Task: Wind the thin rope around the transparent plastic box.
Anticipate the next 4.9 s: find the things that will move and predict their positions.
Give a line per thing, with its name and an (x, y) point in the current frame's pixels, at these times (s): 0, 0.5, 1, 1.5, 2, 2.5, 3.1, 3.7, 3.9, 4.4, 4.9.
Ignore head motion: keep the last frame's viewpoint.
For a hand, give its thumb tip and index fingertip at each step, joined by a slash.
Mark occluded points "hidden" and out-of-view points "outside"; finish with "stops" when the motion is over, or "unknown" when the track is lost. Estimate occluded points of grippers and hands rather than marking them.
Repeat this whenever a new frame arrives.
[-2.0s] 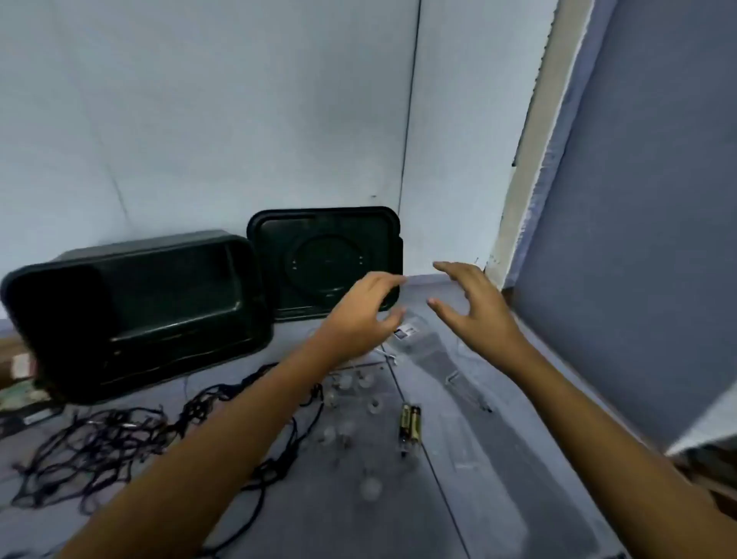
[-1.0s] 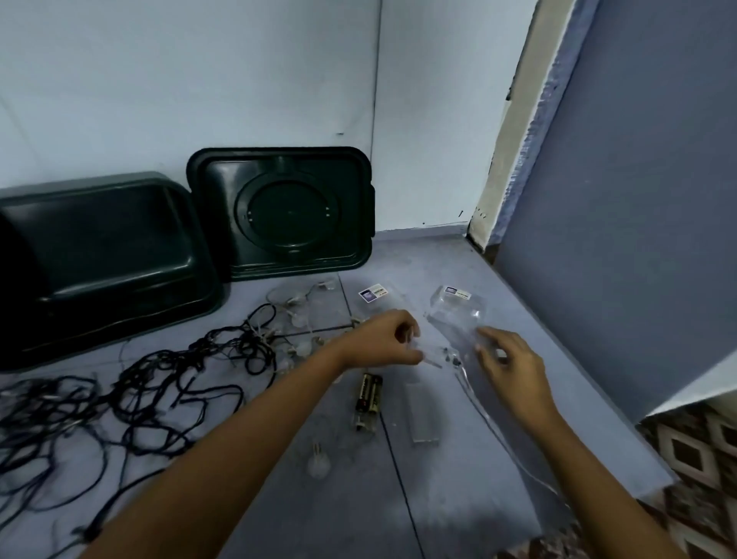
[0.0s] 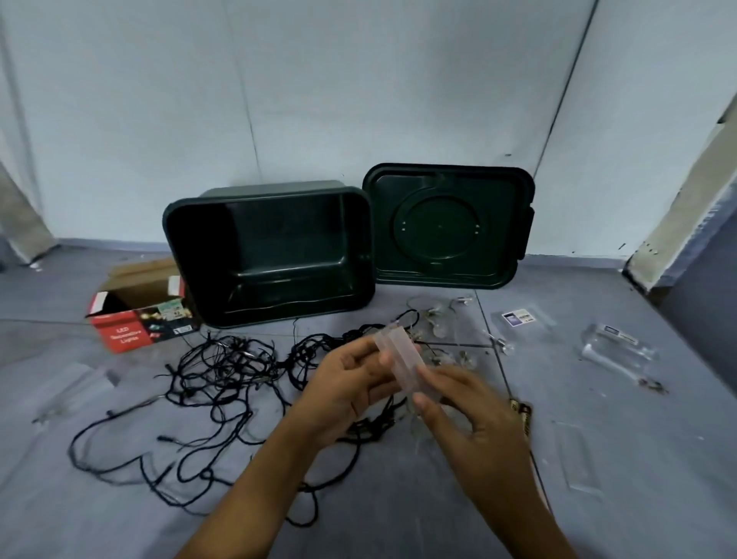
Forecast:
transparent plastic box: (404, 361) (405, 344) (376, 328) (389, 366) (364, 328) (383, 367) (356, 350) (366, 350) (352, 334) (372, 362) (345, 336)
thin pale rope: (417, 432) (430, 435) (429, 363) (406, 370) (368, 348) (388, 370) (358, 370) (372, 356) (361, 363) (374, 359) (340, 356)
left hand: (403, 350)/(410, 336) (398, 340)/(412, 334) (352, 323)/(366, 334) (372, 350)/(388, 354) (340, 324)/(357, 326) (357, 356)/(372, 351) (335, 342)/(351, 346) (340, 341)/(359, 343) (329, 328)/(345, 336) (344, 351)/(361, 346) (321, 328)/(338, 329)
right hand: (421, 393)/(419, 358) (420, 367)/(418, 332) (419, 396)/(425, 364) (361, 329)/(369, 341) (372, 373)/(359, 379) (370, 306)/(371, 324) (348, 404)/(348, 424) (368, 353)/(368, 375) (364, 394)/(350, 427) (373, 306)/(365, 321) (335, 389)/(338, 412)

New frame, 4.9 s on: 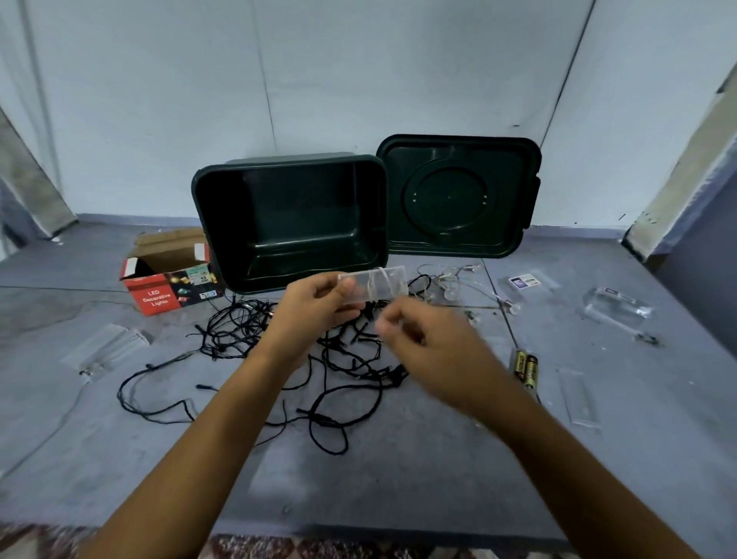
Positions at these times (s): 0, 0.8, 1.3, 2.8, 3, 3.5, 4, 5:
transparent plastic box: (373, 285) (366, 283) (388, 300) (386, 293) (396, 294) (375, 274) (392, 289) (394, 291)
thin pale rope: (380, 287) (375, 289) (395, 298) (392, 291) (400, 291) (381, 274) (397, 287) (398, 291)
left hand: (351, 279)/(365, 280) (343, 278)/(358, 279) (361, 291)/(376, 289) (365, 284)/(377, 288) (371, 285)/(384, 285) (350, 268)/(363, 269) (365, 280)/(379, 278) (365, 280)/(381, 279)
right hand: (373, 321)/(377, 339) (374, 343)/(378, 372) (388, 282)/(393, 293) (389, 266)/(391, 283) (392, 257)/(390, 269) (379, 338)/(372, 354) (396, 276)/(390, 279) (394, 303)/(388, 306)

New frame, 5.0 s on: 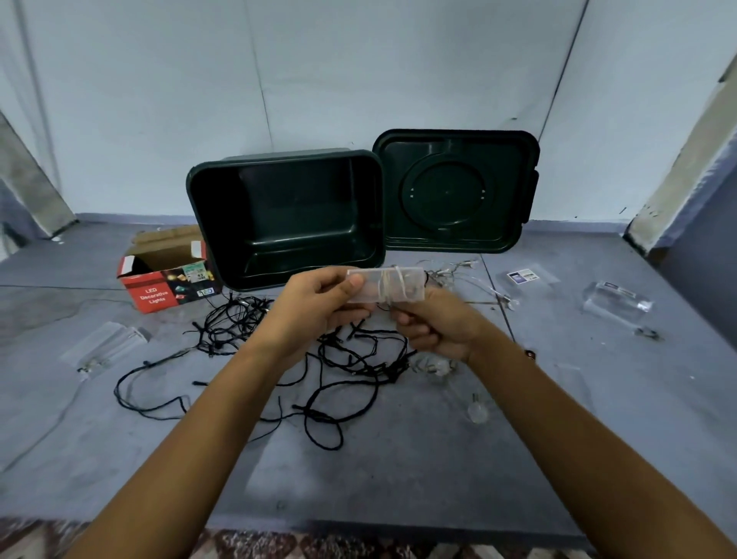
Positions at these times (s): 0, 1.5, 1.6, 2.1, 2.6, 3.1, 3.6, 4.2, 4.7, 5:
transparent plastic box: (387, 286) (363, 277) (373, 285) (372, 282) (372, 280) (368, 273) (377, 288) (358, 272) (381, 298) (365, 287)
thin pale rope: (391, 286) (367, 273) (377, 281) (378, 284) (376, 277) (374, 275) (380, 286) (364, 273) (385, 296) (371, 287)
left hand: (357, 275)/(374, 274) (340, 269)/(354, 273) (349, 276)/(363, 279) (346, 273)/(362, 273) (347, 272)/(361, 274) (342, 267)/(358, 266) (355, 280)/(369, 284) (335, 267)/(349, 270) (356, 289)/(370, 289) (337, 281)/(354, 280)
right hand: (388, 298)/(381, 301) (364, 289)/(369, 312) (373, 242)/(379, 266) (383, 303)/(380, 316) (371, 239)/(377, 257) (371, 302)/(365, 312) (376, 248)/(377, 258) (371, 330)/(364, 355) (386, 239)/(385, 260) (377, 305)/(373, 319)

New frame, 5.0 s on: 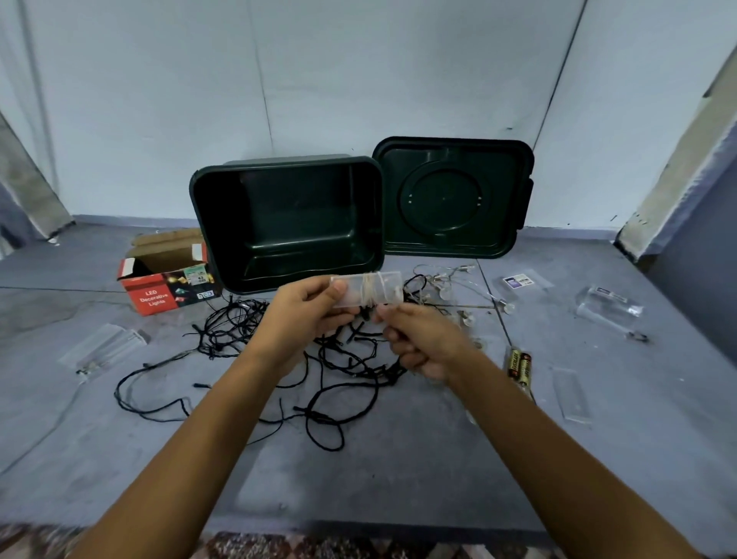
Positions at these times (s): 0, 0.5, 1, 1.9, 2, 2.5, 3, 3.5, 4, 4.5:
transparent plastic box: (367, 289) (371, 299) (366, 295) (361, 286) (350, 279) (373, 299) (355, 278) (374, 299) (357, 288) (372, 298)
thin pale rope: (373, 289) (378, 298) (372, 295) (365, 286) (356, 281) (377, 297) (359, 279) (379, 297) (363, 288) (377, 296)
left hand: (341, 283)/(357, 283) (347, 291)/(361, 294) (343, 288)/(357, 291) (335, 279)/(351, 281) (327, 274)/(343, 277) (348, 288)/(363, 291) (333, 274)/(349, 277) (350, 290)/(364, 290) (334, 281)/(350, 286) (347, 289)/(362, 291)
right hand: (379, 307)/(375, 321) (376, 260)/(373, 278) (383, 317)/(374, 336) (371, 311)/(368, 325) (365, 329)/(361, 353) (378, 239)/(383, 263) (362, 333)/(351, 357) (382, 250)/(381, 269) (369, 334)/(360, 362) (386, 253)/(389, 274)

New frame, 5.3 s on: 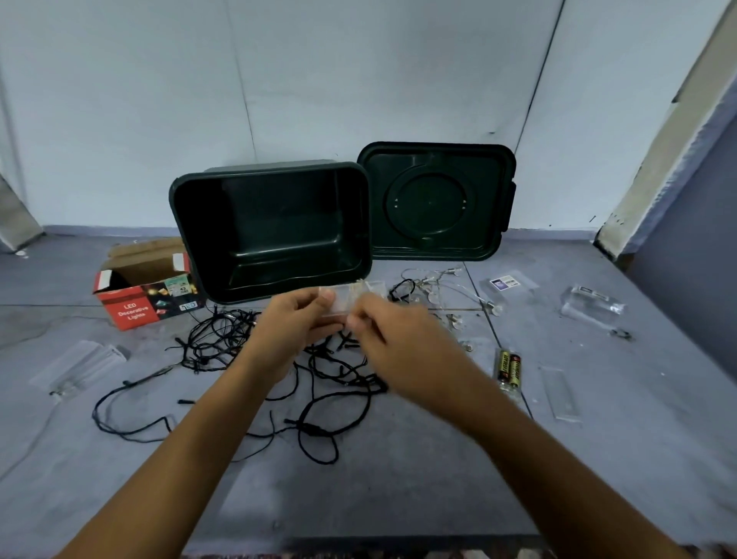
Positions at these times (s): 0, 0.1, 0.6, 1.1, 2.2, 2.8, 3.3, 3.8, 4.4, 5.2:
transparent plastic box: (352, 297) (359, 307) (354, 305) (352, 307) (365, 311) (351, 295) (356, 309) (352, 299) (365, 305) (362, 322)
thin pale rope: (359, 290) (366, 305) (360, 305) (357, 307) (372, 310) (357, 292) (363, 307) (356, 296) (372, 304) (369, 320)
left hand: (332, 291)/(348, 300) (337, 296)/(353, 303) (330, 296)/(346, 300) (333, 298)/(348, 303) (339, 303)/(353, 303) (328, 288)/(343, 291) (331, 301)/(345, 298) (328, 291)/(343, 293) (339, 299)/(355, 296) (336, 312)/(350, 309)
right hand: (345, 312)/(346, 327) (360, 263)/(360, 279) (363, 327)/(356, 340) (352, 278)/(352, 296) (377, 266)/(374, 283) (334, 354)/(326, 365) (366, 285)/(362, 295) (347, 350)/(336, 358) (372, 311)/(368, 315) (373, 298)/(368, 302)

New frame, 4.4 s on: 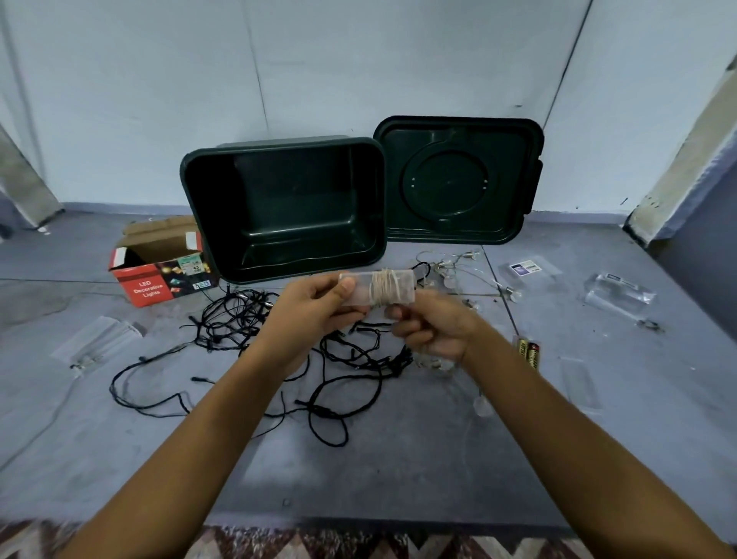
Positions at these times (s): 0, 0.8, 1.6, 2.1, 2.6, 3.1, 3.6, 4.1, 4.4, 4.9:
transparent plastic box: (378, 288) (374, 305) (369, 299) (362, 284) (369, 286) (359, 267) (378, 284) (350, 266) (362, 279) (388, 279)
thin pale rope: (385, 287) (381, 303) (376, 298) (369, 284) (376, 284) (366, 267) (385, 281) (358, 266) (368, 274) (394, 277)
left hand: (351, 281)/(368, 279) (348, 294)/(362, 292) (344, 292)/(358, 294) (337, 278)/(352, 278) (344, 280)/(357, 281) (335, 262)/(350, 263) (352, 277)/(366, 278) (325, 260)/(341, 260) (343, 273)/(357, 281) (361, 274)/(378, 274)
right hand: (385, 294)/(381, 299) (386, 281)/(381, 285) (377, 250)/(373, 270) (375, 322)/(366, 342) (388, 223)/(384, 246) (378, 317)/(365, 331) (390, 225)/(390, 243) (371, 320)/(363, 341) (373, 285)/(373, 283) (383, 273)/(376, 268)

